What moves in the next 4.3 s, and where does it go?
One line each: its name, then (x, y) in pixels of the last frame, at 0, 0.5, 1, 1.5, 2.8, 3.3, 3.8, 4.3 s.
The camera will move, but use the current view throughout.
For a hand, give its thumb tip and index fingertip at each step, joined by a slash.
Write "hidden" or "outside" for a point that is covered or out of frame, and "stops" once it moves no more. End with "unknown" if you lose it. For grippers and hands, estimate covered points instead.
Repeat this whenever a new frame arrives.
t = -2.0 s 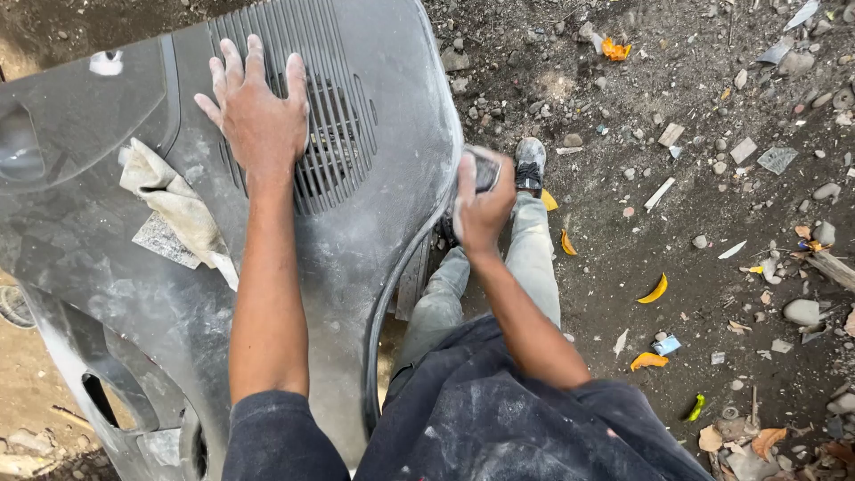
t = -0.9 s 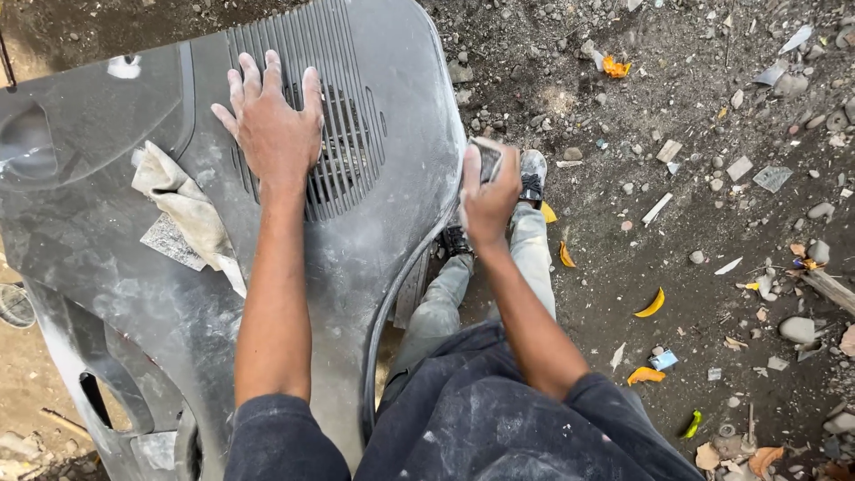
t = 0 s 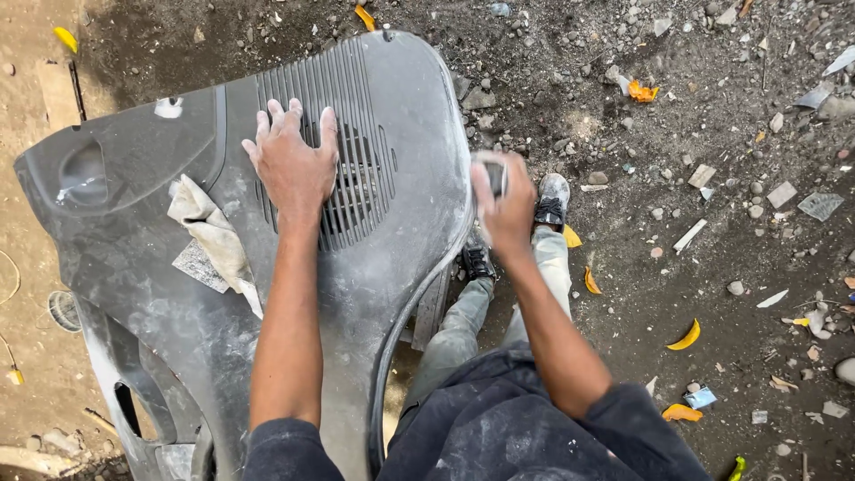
folded grey sandpaper piece: (490, 178) (575, 151) (529, 339) (482, 434) (471, 287) (450, 296) (490, 273) (446, 287)
left hand: (330, 114)/(292, 101) (303, 144)/(288, 132) (509, 356)/(497, 294) (472, 455)/(466, 447) (459, 287)/(462, 291) (446, 293)/(445, 298) (472, 282)/(472, 288) (437, 291)/(441, 292)
right hand: (472, 167)/(476, 161) (564, 138)/(565, 126) (524, 358)/(493, 280) (482, 412)/(455, 396) (381, 348)/(360, 351) (394, 344)/(358, 350) (401, 344)/(361, 353) (398, 336)/(361, 349)

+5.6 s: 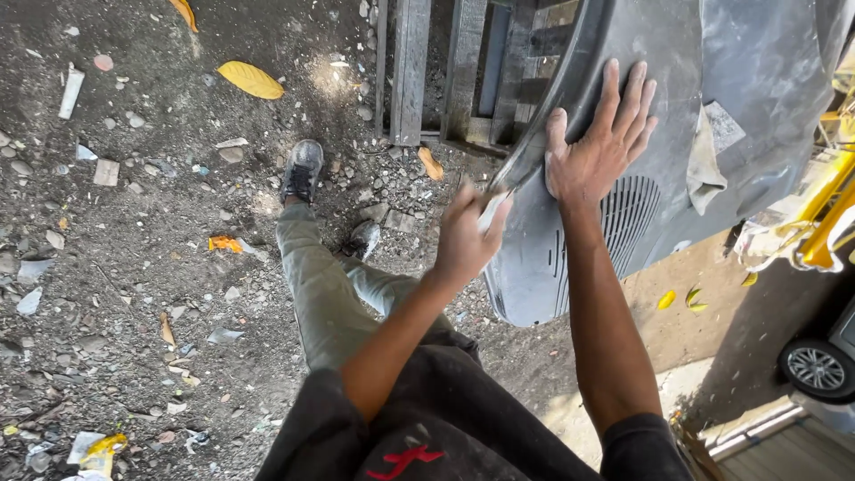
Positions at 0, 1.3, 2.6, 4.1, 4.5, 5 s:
folded grey sandpaper piece: (492, 210) (513, 177) (501, 205) (526, 179) (490, 240) (539, 170)
left hand: (509, 203)/(504, 195) (523, 175)/(521, 167) (506, 199)/(511, 183) (519, 182)/(527, 160) (499, 241)/(502, 226) (532, 186)/(535, 170)
right hand: (553, 106)/(615, 59) (560, 101)/(615, 54) (559, 112)/(617, 62) (571, 108)/(628, 56) (582, 105)/(639, 57) (590, 106)/(634, 64)

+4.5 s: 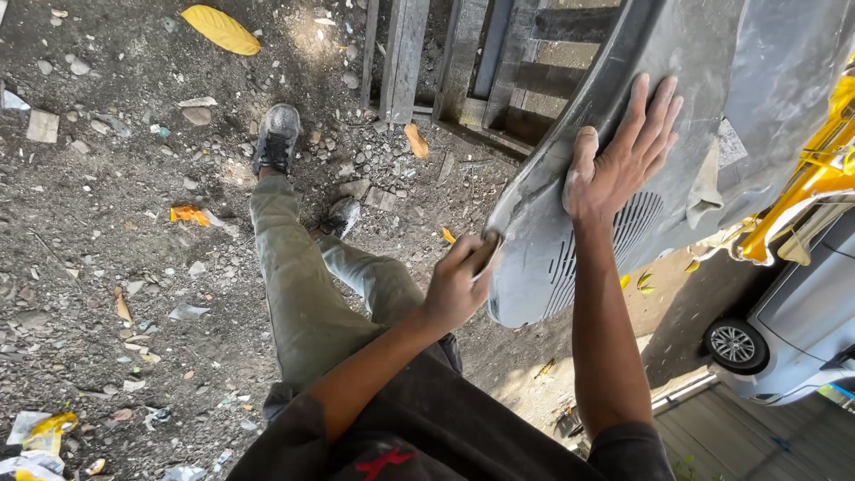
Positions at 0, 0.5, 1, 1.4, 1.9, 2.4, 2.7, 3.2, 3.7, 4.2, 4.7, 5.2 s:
folded grey sandpaper piece: (488, 257) (538, 186) (523, 213) (468, 267) (515, 207) (551, 169) (561, 144) (519, 217) (555, 162) (512, 235) (517, 197) (509, 179)
left hand: (496, 259)/(500, 243) (530, 202)/(534, 186) (529, 209)/(533, 181) (475, 274)/(478, 249) (518, 211)/(526, 180) (552, 173)/(557, 155) (560, 160)/(561, 151) (529, 204)/(536, 189) (554, 172)/(561, 150) (522, 229)/(531, 197) (521, 190)/(527, 176) (521, 177)/(519, 168)
right hand: (588, 127)/(647, 81) (596, 129)/(641, 86) (615, 123)/(646, 78) (613, 123)/(646, 78) (611, 118)/(647, 77) (626, 122)/(641, 84) (626, 121)/(638, 88) (624, 114)/(637, 77) (621, 125)/(632, 94) (630, 114)/(644, 80) (629, 97)/(646, 64) (624, 90)/(649, 53)

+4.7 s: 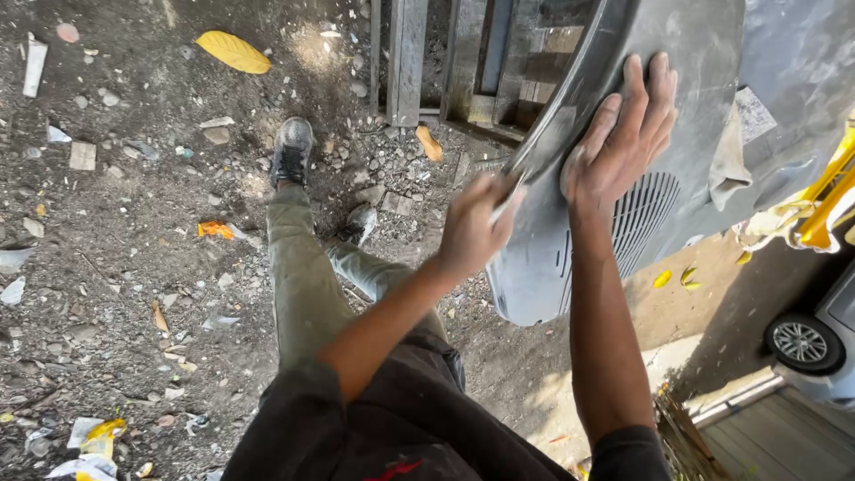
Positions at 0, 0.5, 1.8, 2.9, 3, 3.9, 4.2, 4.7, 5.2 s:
folded grey sandpaper piece: (508, 198) (497, 181) (478, 203) (472, 213) (479, 202) (534, 162) (567, 93) (544, 139) (537, 175)
left hand: (512, 191)/(518, 176) (508, 179)/(507, 169) (486, 204)/(489, 197) (482, 206)/(476, 176) (479, 209)/(485, 175) (531, 176)/(541, 152) (556, 114)/(576, 63) (539, 158)/(553, 121) (533, 188)/(544, 146)
right hand: (619, 94)/(639, 56) (613, 87)/(641, 44) (614, 80)/(642, 40) (606, 65)/(640, 27) (612, 66)/(645, 27) (643, 76)/(649, 38) (631, 73)/(641, 37) (633, 82)/(645, 35) (642, 80)/(649, 40)

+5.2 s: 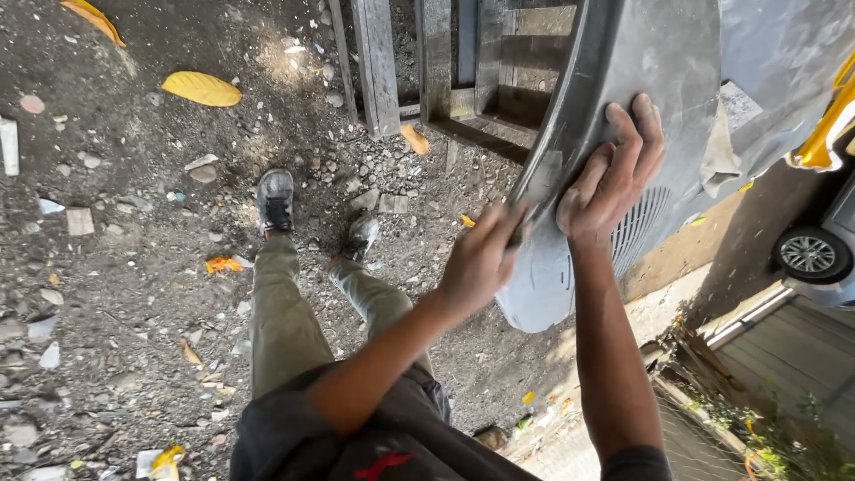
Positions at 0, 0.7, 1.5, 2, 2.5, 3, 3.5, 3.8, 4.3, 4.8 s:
folded grey sandpaper piece: (520, 230) (526, 213) (482, 265) (491, 330) (486, 273) (495, 300) (498, 330) (490, 260) (466, 289) (426, 257)
left hand: (518, 240)/(523, 203) (523, 221)/(534, 185) (491, 265)/(495, 246) (498, 329)/(493, 315) (492, 275)/(487, 269) (500, 290)/(494, 285) (509, 326)/(498, 312) (498, 267)/(493, 251) (480, 290)/(480, 277) (448, 250)/(435, 239)
right hand: (608, 151)/(613, 110) (607, 154)/(613, 112) (608, 148)/(633, 102) (614, 144)/(644, 97) (609, 143)/(640, 102) (619, 138)/(646, 93) (608, 145)/(643, 98) (616, 145)/(643, 99) (594, 163)/(625, 111) (645, 203)/(692, 170)

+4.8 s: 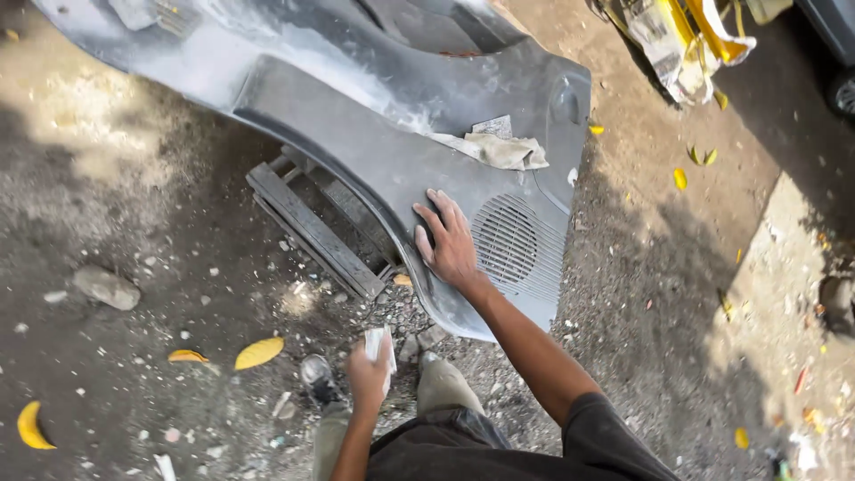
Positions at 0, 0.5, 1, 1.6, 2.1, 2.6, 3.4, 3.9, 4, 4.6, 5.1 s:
folded grey sandpaper piece: (379, 353) (297, 345) (265, 403) (442, 306) (419, 306) (404, 360) (388, 364) (388, 331) (397, 340) (438, 358) (470, 342)
left hand: (385, 337)/(378, 339) (310, 339)/(300, 340) (275, 396)/(271, 404) (431, 281)/(434, 268) (409, 301)/(435, 274) (402, 339)/(408, 333) (400, 350)/(402, 332) (408, 312)/(407, 309) (406, 323)/(409, 320) (485, 345)/(498, 332) (542, 327)/(581, 310)
right hand: (419, 233)/(416, 209) (477, 327)/(513, 278) (507, 338)/(534, 304) (451, 326)/(452, 313) (422, 322)/(429, 313) (388, 377)/(406, 380) (377, 348)/(401, 346) (401, 318)/(393, 315) (410, 329)/(404, 321) (450, 354)/(445, 349) (485, 351)/(474, 345)

